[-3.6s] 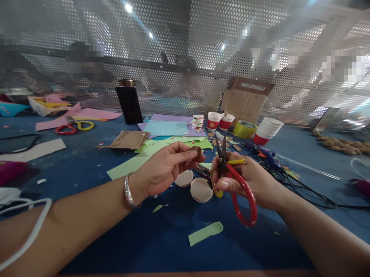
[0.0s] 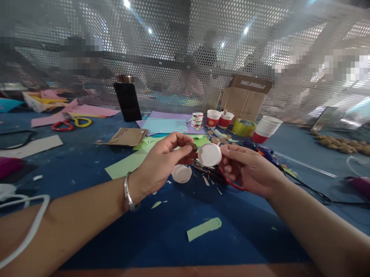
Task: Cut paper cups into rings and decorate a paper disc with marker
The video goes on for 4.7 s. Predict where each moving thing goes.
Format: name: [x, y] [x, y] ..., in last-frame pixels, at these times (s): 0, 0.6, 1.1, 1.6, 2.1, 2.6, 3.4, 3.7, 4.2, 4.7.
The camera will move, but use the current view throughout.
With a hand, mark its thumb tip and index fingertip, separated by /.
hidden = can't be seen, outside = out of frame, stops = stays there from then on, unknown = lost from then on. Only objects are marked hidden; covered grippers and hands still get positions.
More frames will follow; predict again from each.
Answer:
white paper cup base with ragged rim: [209, 155] [201, 189] stops
short light green paper strip: [204, 229] [204, 229] [203, 230] [204, 233] [206, 242] [207, 241] [207, 242] [207, 243] [208, 242] [199, 247]
right hand: [220, 150]/[224, 156] [211, 197]/[211, 200] [215, 232]/[211, 228] [217, 231]/[215, 232] [216, 247]/[216, 246] [214, 250]/[210, 246] [226, 242]/[221, 240] [227, 235]/[223, 239] [223, 248]/[218, 238] [210, 255]/[199, 238]

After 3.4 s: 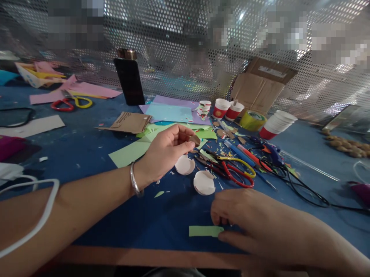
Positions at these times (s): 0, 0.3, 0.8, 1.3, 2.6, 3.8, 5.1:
small brown cardboard disc: [195, 141] [197, 142] [194, 141] [194, 142] [197, 145] [186, 132] [182, 127]
short light green paper strip: [206, 231] [205, 232] [206, 231] [198, 235] [196, 263] [187, 182] [187, 182]
left hand: [197, 144]/[195, 137] [200, 144]/[199, 138] [197, 139]/[196, 137] [197, 142]/[197, 139] [199, 146]/[200, 142] [188, 134]/[187, 126] [185, 127]/[183, 124]
right hand: [224, 234]/[218, 231] [225, 228]/[221, 231] [221, 238]/[216, 229] [209, 244]/[199, 228] [206, 265]/[199, 261] [216, 167]/[200, 161] [245, 171]/[242, 172]

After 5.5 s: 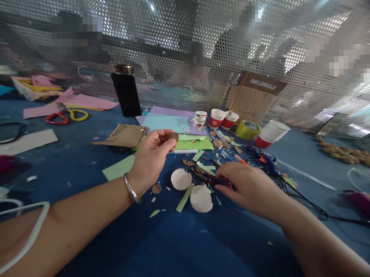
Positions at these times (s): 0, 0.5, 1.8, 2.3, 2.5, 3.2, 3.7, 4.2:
small brown cardboard disc: [174, 138] [183, 145] [182, 176] [181, 181] [181, 180] [184, 172] [194, 181] [194, 180]
shallow white paper cup base: [181, 179] [181, 179] [181, 179] [181, 179] [181, 179] [185, 172] [193, 183] [193, 176]
left hand: [177, 139]/[175, 134] [186, 147]/[185, 141] [188, 173]/[188, 174] [186, 176]/[187, 179] [185, 170]/[185, 171] [185, 166]/[180, 168] [187, 172]/[188, 173] [188, 167]/[188, 168]
right hand: [220, 184]/[219, 181] [224, 176]/[224, 177] [226, 166]/[226, 170] [224, 168]/[224, 171] [224, 168]/[224, 171] [221, 170]/[218, 171] [202, 183]/[199, 180] [201, 181]/[201, 180]

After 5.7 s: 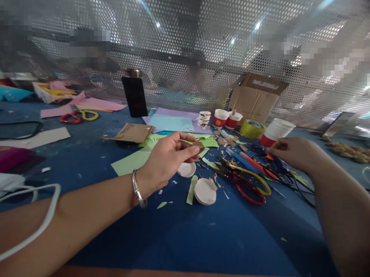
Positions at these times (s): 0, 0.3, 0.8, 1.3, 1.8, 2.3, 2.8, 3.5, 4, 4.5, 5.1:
blue hot glue gun: [273, 158] [273, 158] [282, 147] [296, 131] [321, 103] [335, 107] hidden [247, 138] [244, 140] stops
left hand: [202, 146]/[197, 142] [199, 146]/[196, 139] [199, 149]/[196, 141] [202, 152]/[198, 142] [202, 154]/[199, 141] [203, 154]/[199, 142] [203, 156]/[199, 143] stops
right hand: [267, 151]/[273, 154] [273, 161]/[281, 162] unknown

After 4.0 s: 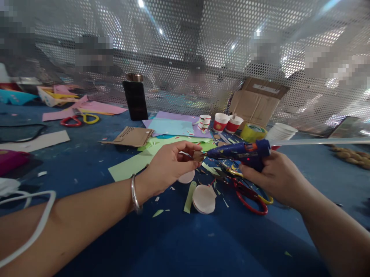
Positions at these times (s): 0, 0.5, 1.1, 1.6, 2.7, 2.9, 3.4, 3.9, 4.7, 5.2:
small brown cardboard disc: [198, 156] [198, 156] [198, 156] [199, 157] [199, 156] [199, 156] [200, 156] [202, 271] stops
blue hot glue gun: [242, 152] [241, 153] [241, 153] [243, 151] [244, 153] [244, 153] [245, 150] [250, 150] [256, 149] [257, 151]
left hand: [205, 164]/[202, 151] [205, 164]/[202, 151] [203, 165]/[199, 148] [203, 166]/[199, 152] [204, 165]/[199, 152] [205, 165]/[199, 153] [206, 165]/[200, 153] [201, 162]/[198, 153] outside/[214, 269] outside/[203, 274]
right hand: [240, 165]/[259, 177] [242, 165]/[259, 182] [242, 165]/[261, 181] [244, 162]/[260, 182] [246, 164]/[263, 181] [246, 163]/[262, 182] [247, 160]/[262, 175] unknown

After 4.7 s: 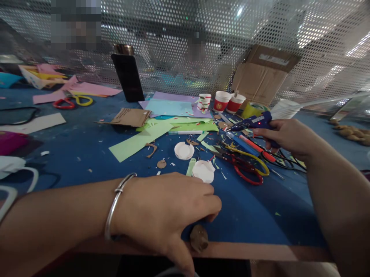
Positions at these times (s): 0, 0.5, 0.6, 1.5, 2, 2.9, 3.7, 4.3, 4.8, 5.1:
small brown cardboard disc: [199, 238] [200, 224] [200, 224] [199, 147] [195, 122] [193, 123] [193, 124] [199, 135] [200, 138] [197, 136]
white paper cup base with ragged rim: [203, 172] [203, 172] [203, 172] [203, 172] [205, 178] [202, 182] stops
short light green paper strip: [191, 167] [191, 167] [191, 167] [191, 167] [191, 167] [181, 173] [181, 170] [193, 144] [197, 141] [200, 140]
blue hot glue gun: [256, 125] [257, 127] [257, 129] [258, 136] [258, 136] [258, 136] [258, 136] hidden hidden hidden
left hand: [196, 276]/[210, 224] [197, 241]/[200, 227] [196, 239]/[200, 224] [202, 156]/[201, 145] [201, 129]/[194, 119] [198, 129]/[193, 119] [197, 131]/[193, 120] [202, 145]/[202, 130] [202, 148]/[204, 134] [201, 143]/[201, 130]
right hand: [252, 132]/[259, 137] [257, 131]/[264, 140] [258, 131]/[265, 141] [214, 152]/[210, 151] [199, 158]/[196, 160] [195, 165]/[195, 164] [202, 162]/[199, 165] [212, 142]/[214, 143] [213, 140]/[214, 139] [213, 141]/[213, 137]

